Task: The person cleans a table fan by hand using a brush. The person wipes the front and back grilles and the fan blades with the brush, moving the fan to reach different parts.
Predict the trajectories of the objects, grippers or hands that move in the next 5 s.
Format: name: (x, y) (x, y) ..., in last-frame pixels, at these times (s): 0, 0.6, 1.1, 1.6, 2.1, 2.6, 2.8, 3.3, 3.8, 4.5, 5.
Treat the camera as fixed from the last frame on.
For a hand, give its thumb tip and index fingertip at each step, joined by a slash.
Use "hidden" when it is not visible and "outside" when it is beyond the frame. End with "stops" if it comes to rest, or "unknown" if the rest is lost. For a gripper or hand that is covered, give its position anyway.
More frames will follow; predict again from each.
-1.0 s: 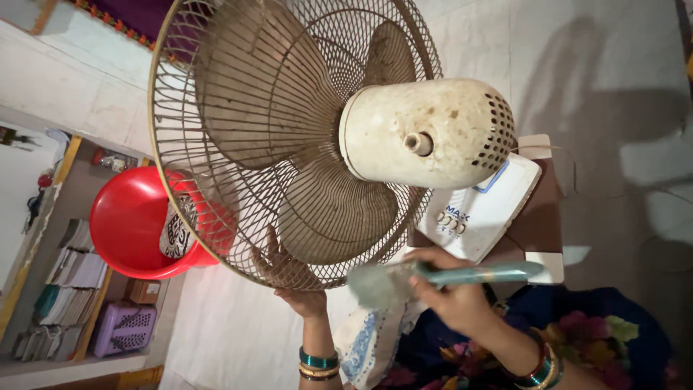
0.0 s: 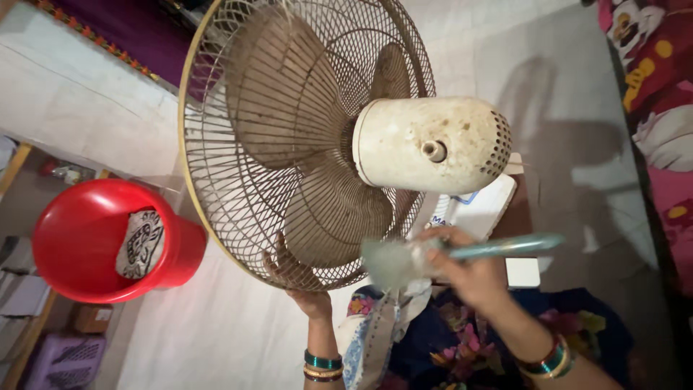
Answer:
white table fan with wire grille: (355, 143) (354, 142) (341, 147) (324, 173) (321, 169) (319, 168) (322, 164) (326, 159) stops
paintbrush with teal handle: (455, 253) (454, 224) (450, 216) (443, 229) (428, 216) (422, 214) (420, 235) (434, 247) (374, 204) (367, 214) (366, 209)
left hand: (286, 294)/(264, 252) (290, 288)/(269, 253) (288, 290)/(266, 252) (286, 284)/(268, 251) (289, 280)/(274, 252) (290, 279)/(275, 251) (292, 275)/(277, 251) (295, 275)/(278, 250) (294, 277)/(278, 250) (292, 279)/(276, 250) (297, 274)/(277, 249)
right hand: (434, 248)/(431, 232) (426, 219)/(427, 203) (425, 213)/(427, 196) (427, 223)/(432, 202) (415, 206)/(415, 187) (410, 205)/(411, 187) (398, 227)/(395, 220) (417, 233)/(413, 214) (355, 211)/(355, 195) (352, 214)/(347, 206) (366, 215)/(351, 192)

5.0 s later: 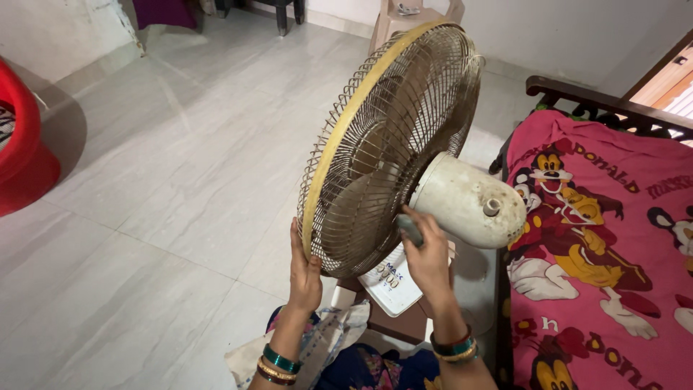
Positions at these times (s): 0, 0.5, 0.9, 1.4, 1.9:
paintbrush with teal handle: (409, 230) (476, 288) (452, 283) (445, 280) (447, 292)
left hand: (315, 253)/(292, 221) (320, 253)/(289, 223) (356, 255)/(299, 223) (351, 254)/(300, 221) (351, 256)/(301, 222)
right hand: (405, 234)/(404, 210) (480, 288)/(465, 264) (429, 269)/(436, 254) (428, 257)/(438, 247) (432, 267)/(436, 259)

